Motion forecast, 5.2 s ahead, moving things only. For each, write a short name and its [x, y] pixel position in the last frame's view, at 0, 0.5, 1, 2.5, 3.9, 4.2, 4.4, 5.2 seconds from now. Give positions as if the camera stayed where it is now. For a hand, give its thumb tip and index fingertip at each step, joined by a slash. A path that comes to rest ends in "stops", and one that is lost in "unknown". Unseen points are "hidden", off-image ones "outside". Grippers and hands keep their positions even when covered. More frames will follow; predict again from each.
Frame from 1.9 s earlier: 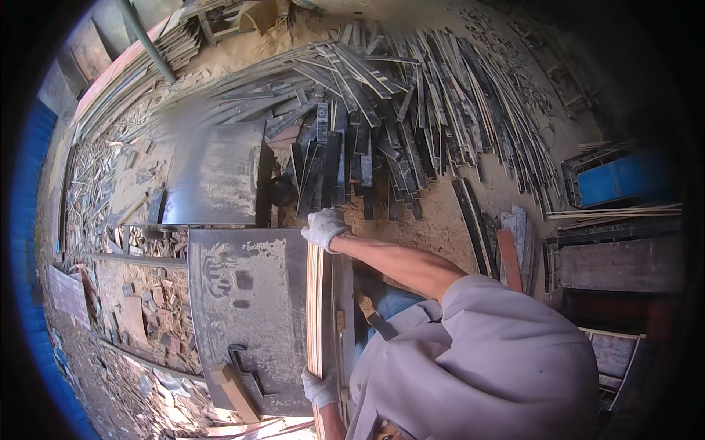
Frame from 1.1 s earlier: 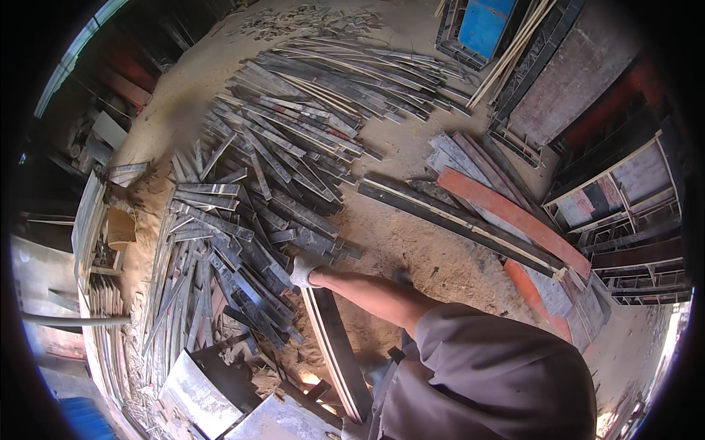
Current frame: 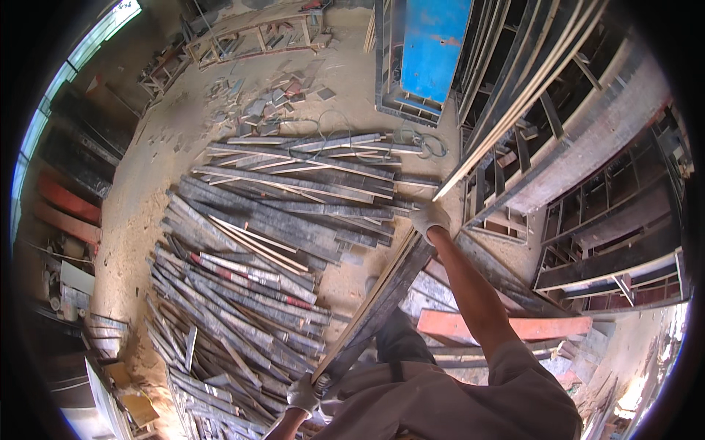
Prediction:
bundle of long dark plywood strips: [372, 308] [352, 96] [324, 30] outside outside outside outside outside
bundle of long dark plywood strips: [370, 33] [370, 33] [370, 33] [370, 33] [370, 33] [370, 33] [370, 33] outside
left hand: [326, 378]/[313, 382] [314, 207]/[305, 222] [308, 117]/[301, 123] outside outside outside outside outside
right hand: [408, 208]/[419, 210] [376, 67]/[382, 71] [343, 24]/[345, 26] outside unknown

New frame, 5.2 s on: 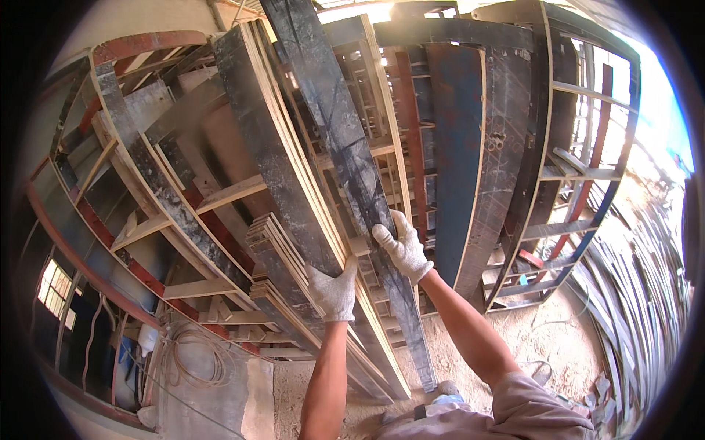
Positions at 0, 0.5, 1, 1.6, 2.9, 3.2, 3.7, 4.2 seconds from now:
bundle of long dark plywood strips: [358, 181] [360, 199] [365, 214] stops
bundle of long dark plywood strips: [297, 192] [299, 212] [324, 230] [336, 217] stops
bundle of medium-length plywood strips: [300, 284] [300, 284] [300, 284] [304, 296] [311, 284] [328, 283] [326, 276] [322, 283]
left hand: [354, 258]/[323, 252] [340, 257]/[326, 245] [346, 261]/[332, 244] [311, 259]/[257, 267] [313, 269]/[300, 244] [327, 265]/[313, 239] [325, 259]/[305, 237] [318, 304]/[295, 291]
right hand: [373, 229]/[382, 213] [391, 241]/[402, 235] [396, 241]/[395, 241] [420, 278]/[428, 264] [324, 322]/[341, 294] [324, 309]/[348, 282] [324, 310]/[352, 284] [378, 379]/[385, 363]

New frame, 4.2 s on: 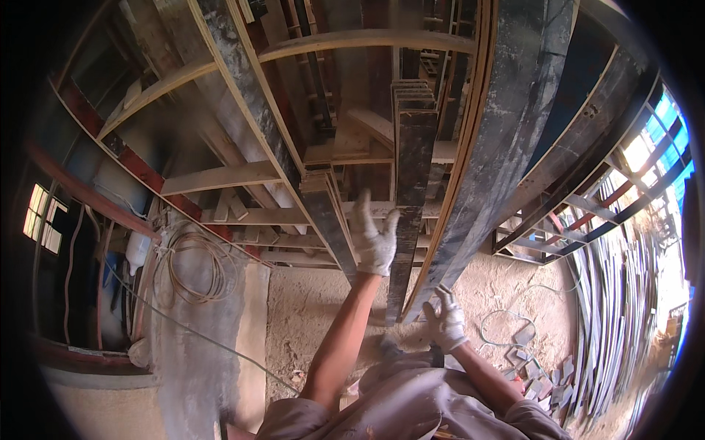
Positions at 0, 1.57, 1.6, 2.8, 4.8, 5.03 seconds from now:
left hand: [394, 210]/[364, 188] [336, 198]/[313, 180] [336, 197]/[313, 179] [460, 325]/[457, 321] [642, 198]/[640, 198] [634, 199]/[633, 200]
right hand: [426, 306]/[436, 289] [451, 312]/[457, 303] [451, 312]/[457, 303] [585, 330]/[584, 329] [635, 282]/[632, 289] [648, 251]/[645, 258]

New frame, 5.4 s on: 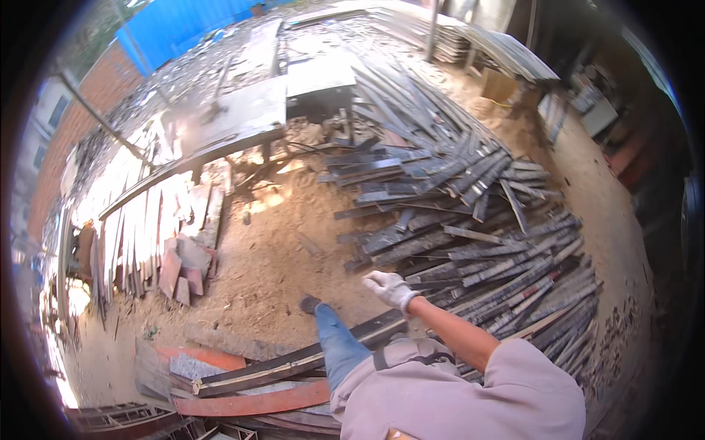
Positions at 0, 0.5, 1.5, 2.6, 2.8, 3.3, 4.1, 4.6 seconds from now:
left hand: [339, 392]/[343, 394] [199, 264]/[202, 263] [194, 225]/[197, 223] [199, 206]/[203, 206] [197, 206]/[201, 206] [202, 208]/[206, 209] [245, 217]/[248, 219] [315, 246]/[312, 248]
right hand: [366, 283]/[368, 282] [372, 298]/[380, 303] [220, 160]/[224, 161] [222, 166]/[225, 169] [221, 169]/[226, 173] [220, 168]/[226, 168] [311, 289]/[313, 294] [429, 323]/[427, 326]

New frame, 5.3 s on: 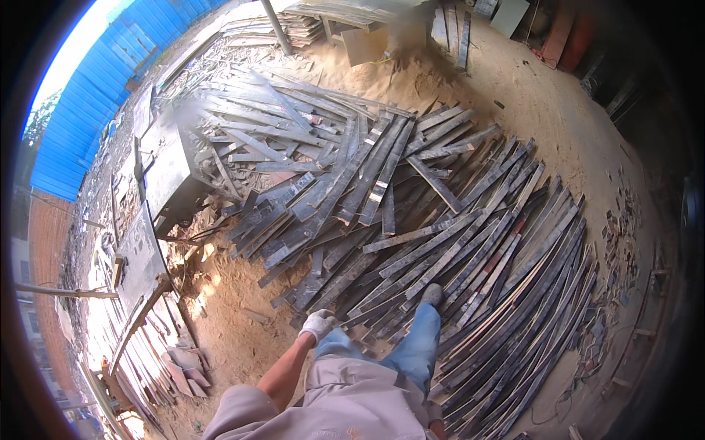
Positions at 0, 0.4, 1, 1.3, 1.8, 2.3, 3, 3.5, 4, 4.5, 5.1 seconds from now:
left hand: [334, 319]/[334, 316] [368, 300]/[367, 297] [367, 327]/[366, 326] [373, 313]/[373, 312] [392, 313]/[389, 312] [401, 321]/[396, 322] [393, 336]/[388, 336] [389, 352]/[386, 353] [395, 360]/[392, 358] [402, 380]/[395, 374] [431, 377]/[430, 376]
right hand: [425, 397]/[422, 400] [492, 353]/[487, 357] [499, 367]/[501, 366] [505, 336]/[503, 339] [508, 350]/[509, 351] [524, 324]/[523, 329] [515, 324]/[517, 331] [509, 319]/[513, 325] [509, 307]/[509, 313] [477, 278]/[480, 279] [447, 262]/[453, 260]

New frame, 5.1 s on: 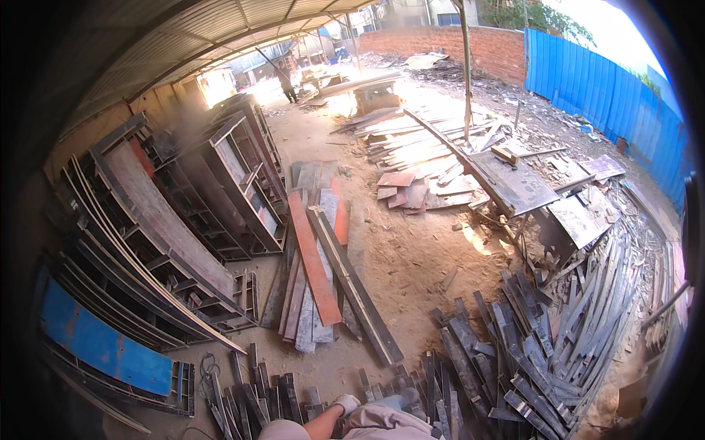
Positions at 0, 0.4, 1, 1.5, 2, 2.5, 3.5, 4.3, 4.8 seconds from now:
left hand: [361, 409]/[359, 407] [369, 396]/[371, 396] [368, 401]/[366, 402] [368, 400]/[367, 400] [366, 404]/[365, 402] [367, 406]/[366, 403] [358, 398]/[356, 397] [369, 309]/[372, 313] [366, 277]/[364, 283]
right hand: outside outside outside outside outside outside outside [460, 349]/[468, 348] [452, 249]/[454, 258]

